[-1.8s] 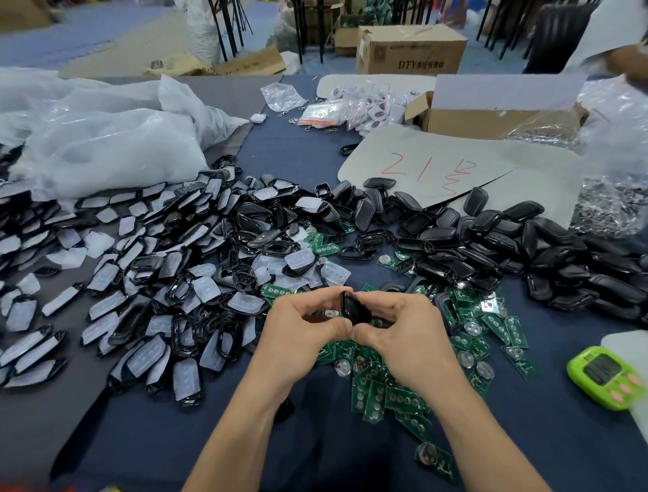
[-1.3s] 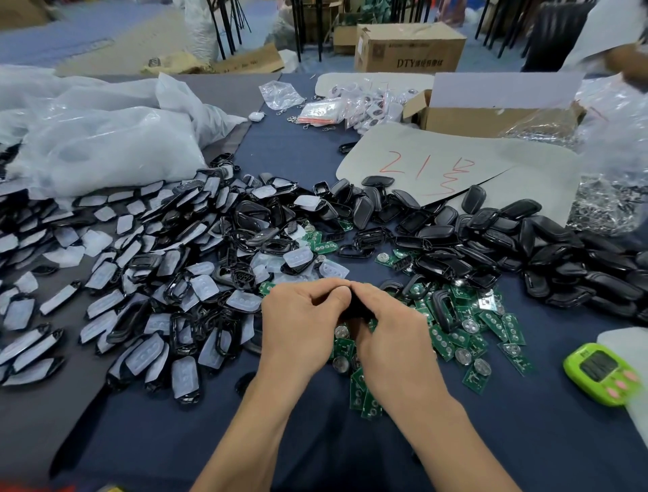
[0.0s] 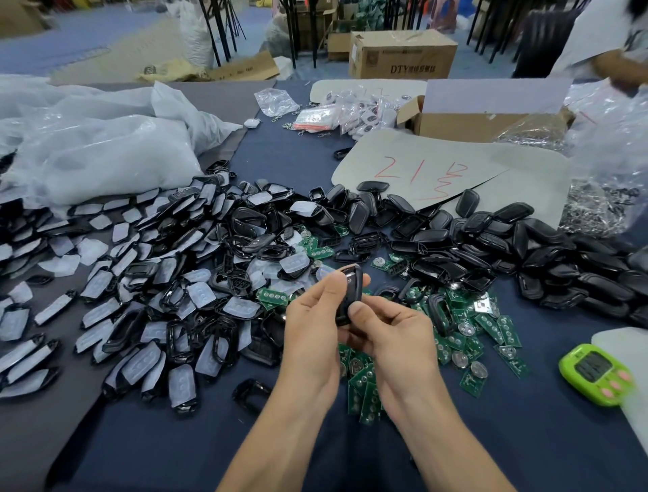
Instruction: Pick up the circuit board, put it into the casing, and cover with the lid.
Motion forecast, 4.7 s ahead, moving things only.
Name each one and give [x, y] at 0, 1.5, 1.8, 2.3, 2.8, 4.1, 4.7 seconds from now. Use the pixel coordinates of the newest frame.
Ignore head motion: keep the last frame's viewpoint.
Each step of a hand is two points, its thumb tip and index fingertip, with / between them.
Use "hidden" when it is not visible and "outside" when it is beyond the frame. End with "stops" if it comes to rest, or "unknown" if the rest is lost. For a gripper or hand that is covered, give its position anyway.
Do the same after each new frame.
pile of green circuit boards: [361, 370] [389, 365] [396, 360] [398, 321] [375, 310] stops
left hand: [339, 272]/[366, 278] [360, 296]/[350, 265] [420, 383]/[403, 313] [396, 314]/[379, 279] [369, 271]/[360, 242] [359, 217]/[363, 201] [348, 260]/[353, 232]
right hand: [348, 308]/[340, 300] [397, 310]/[395, 292] [397, 326]/[390, 286] [397, 307]/[408, 293] [372, 255]/[370, 258] [368, 251]/[373, 254] [379, 247]/[378, 239]

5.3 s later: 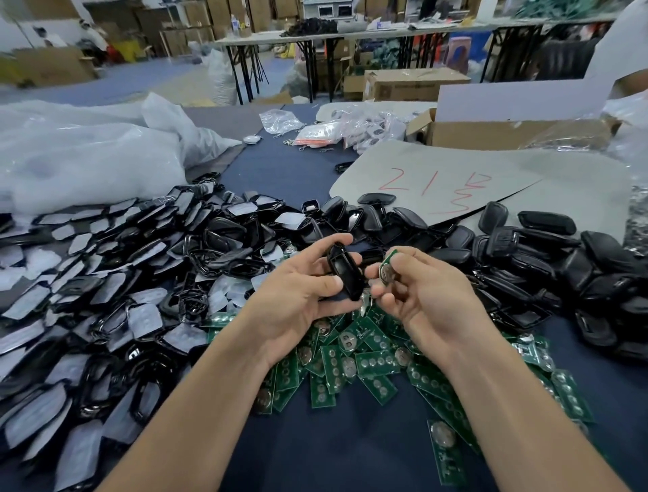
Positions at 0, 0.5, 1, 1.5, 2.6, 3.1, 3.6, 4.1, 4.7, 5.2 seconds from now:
green circuit board: [388, 267] [371, 270] [369, 263] [361, 268] [358, 277] [351, 270] [346, 263] [200, 235] [190, 233] [182, 232]
black key fob casing: [345, 271] [357, 272] [358, 274] [353, 271] [356, 280] [349, 272] [346, 266] [206, 239] [196, 238] [189, 237]
left hand: [342, 284]/[356, 241] [355, 286]/[367, 251] [356, 295]/[357, 257] [352, 291]/[353, 253] [351, 276]/[354, 256] [344, 271]/[346, 252] [336, 271]/[347, 248] [215, 240]/[204, 231] [208, 239]/[197, 230] [202, 240]/[191, 231]
right hand: [387, 261]/[388, 259] [376, 274]/[382, 249] [375, 264]/[380, 257] [371, 269]/[376, 267] [369, 269]/[374, 273] [364, 266]/[356, 274] [362, 283]/[351, 267] [289, 265]/[287, 254] [320, 283]/[304, 260] [290, 297]/[269, 272]

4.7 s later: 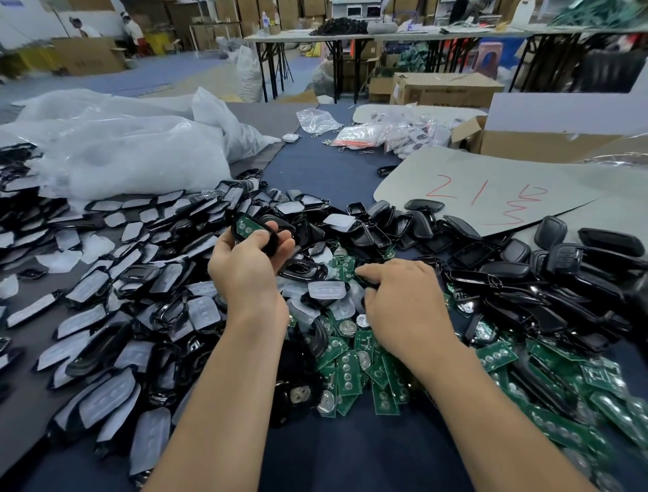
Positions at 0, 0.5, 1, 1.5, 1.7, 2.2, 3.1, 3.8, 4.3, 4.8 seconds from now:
green circuit board: [249, 229] [243, 228] [255, 229] [322, 242] [324, 241] [276, 240] [192, 240] [197, 238] [219, 232] [347, 246]
black key fob casing: [255, 234] [249, 233] [262, 237] [324, 254] [326, 252] [225, 241] [201, 242] [206, 241] [227, 238] [346, 246]
black lid with grey button pad: hidden hidden hidden hidden hidden hidden hidden [316, 258] [315, 253] [388, 255]
black key fob shell: hidden hidden [339, 263] [369, 245] [370, 242] hidden hidden hidden hidden hidden
left hand: [266, 237]/[256, 227] [260, 236]/[251, 227] [270, 238]/[262, 229] [338, 269]/[343, 251] [344, 264]/[348, 247] [226, 238]/[230, 234] [208, 243]/[207, 237] [212, 242]/[212, 235] [233, 238]/[235, 230] [378, 249]/[362, 267]
right hand: [371, 288]/[355, 263] [346, 300]/[326, 273] [353, 269]/[341, 262] [386, 251]/[373, 254] [383, 258]/[375, 256] [371, 252]/[360, 262] [307, 246]/[288, 224] [326, 241]/[310, 247] [325, 255]/[319, 237] [388, 259]/[400, 241]

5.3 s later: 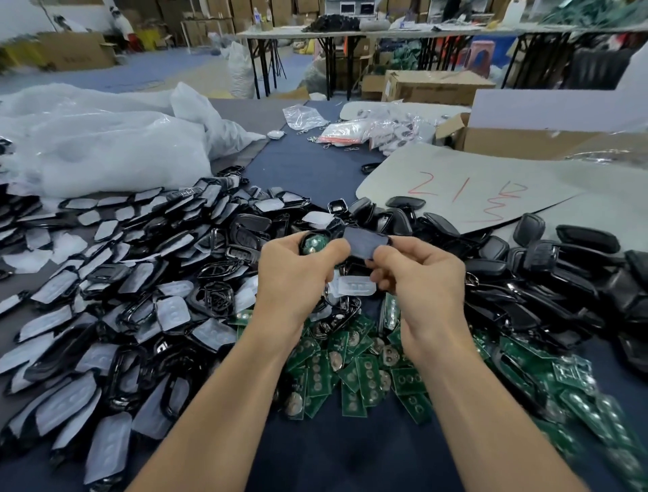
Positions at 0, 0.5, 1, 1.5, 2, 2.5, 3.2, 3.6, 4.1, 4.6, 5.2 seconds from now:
green circuit board: [315, 243] [305, 242] [316, 249] [340, 239] hidden hidden hidden hidden hidden hidden hidden
black key fob casing: [314, 244] [311, 247] [317, 250] [338, 248] [348, 256] [361, 262] [360, 259] [360, 261] [361, 269] [360, 268] [361, 259]
black lid with grey button pad: [364, 243] [357, 244] [368, 246] [356, 247] [353, 256] [367, 262] [364, 258] [364, 261] [364, 269] [362, 269] [363, 260]
left hand: [344, 243]/[334, 265] [337, 241]/[324, 257] [309, 231]/[339, 235] [337, 241]/[353, 229] [350, 285]/[354, 234] [350, 278]/[360, 243] [354, 274]/[359, 242] [355, 277]/[360, 242] [347, 257]/[357, 252] [353, 256]/[358, 248] [356, 253]/[361, 239]
right hand: [375, 254]/[375, 244] [363, 264]/[359, 234] [374, 248]/[358, 236] [348, 261]/[347, 243] [350, 273]/[358, 244] [361, 276]/[356, 240] [363, 284]/[363, 246] [361, 284]/[361, 248] [356, 280]/[344, 246] [362, 266]/[357, 255] [368, 261]/[369, 244]

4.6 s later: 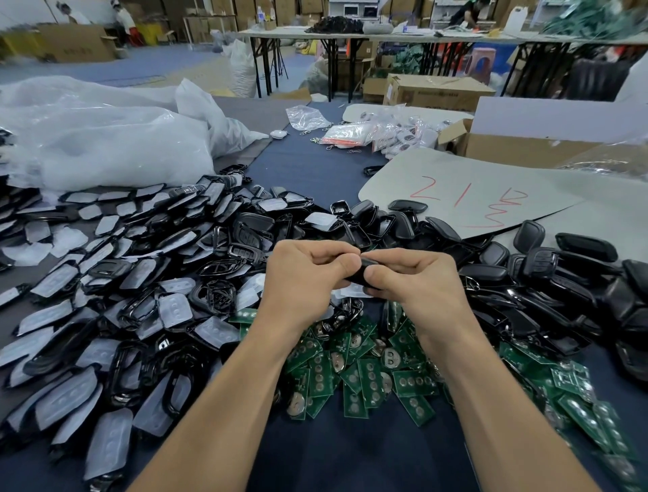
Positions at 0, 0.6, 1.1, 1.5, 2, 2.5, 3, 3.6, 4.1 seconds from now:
black key fob casing: [362, 270] [364, 261] [368, 257] [372, 249] [375, 247] [374, 245] [378, 258] [374, 258] [371, 261]
black lid with grey button pad: [364, 271] [366, 262] [370, 257] [374, 249] [377, 247] [376, 245] [380, 258] [376, 258] [373, 261]
left hand: [356, 258]/[362, 250] [359, 255]/[365, 241] [355, 254]/[357, 239] [365, 257]/[363, 235] [363, 253]/[364, 238] [361, 253]/[364, 239] [370, 273]/[377, 240] [366, 275]/[374, 244] [369, 283]/[379, 251]
right hand: [364, 268]/[360, 257] [371, 263]/[372, 247] [366, 266]/[369, 239] [373, 257]/[374, 238] [373, 254]/[378, 241] [373, 254]/[381, 236] [374, 272]/[378, 246] [370, 270]/[374, 244] [366, 278]/[371, 250]

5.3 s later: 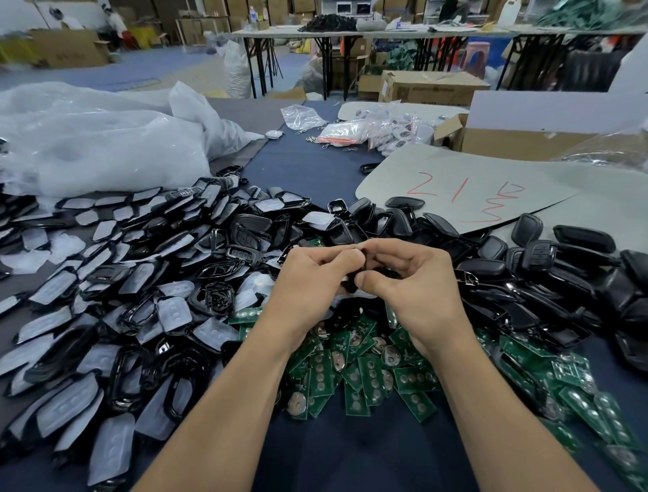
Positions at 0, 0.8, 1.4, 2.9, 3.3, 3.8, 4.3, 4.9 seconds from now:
black key fob casing: [356, 272] [363, 269] [367, 248] [375, 257] [360, 269] [348, 248] [345, 252] [351, 254]
black lid with grey button pad: [358, 272] [366, 269] [370, 248] [376, 256] [362, 268] [350, 248] [347, 252] [352, 255]
left hand: [360, 254]/[374, 246] [362, 249]/[384, 280] [364, 251]/[369, 230] [356, 251]/[362, 240] [354, 254]/[358, 247] [347, 225]/[368, 224] [332, 222]/[368, 240] [344, 239]/[364, 252]
right hand: [356, 280]/[356, 246] [351, 275]/[356, 247] [384, 241]/[381, 242] [366, 262]/[363, 245] [360, 270]/[357, 263] [349, 257]/[340, 265] [345, 264]/[338, 270] [352, 274]/[349, 277]

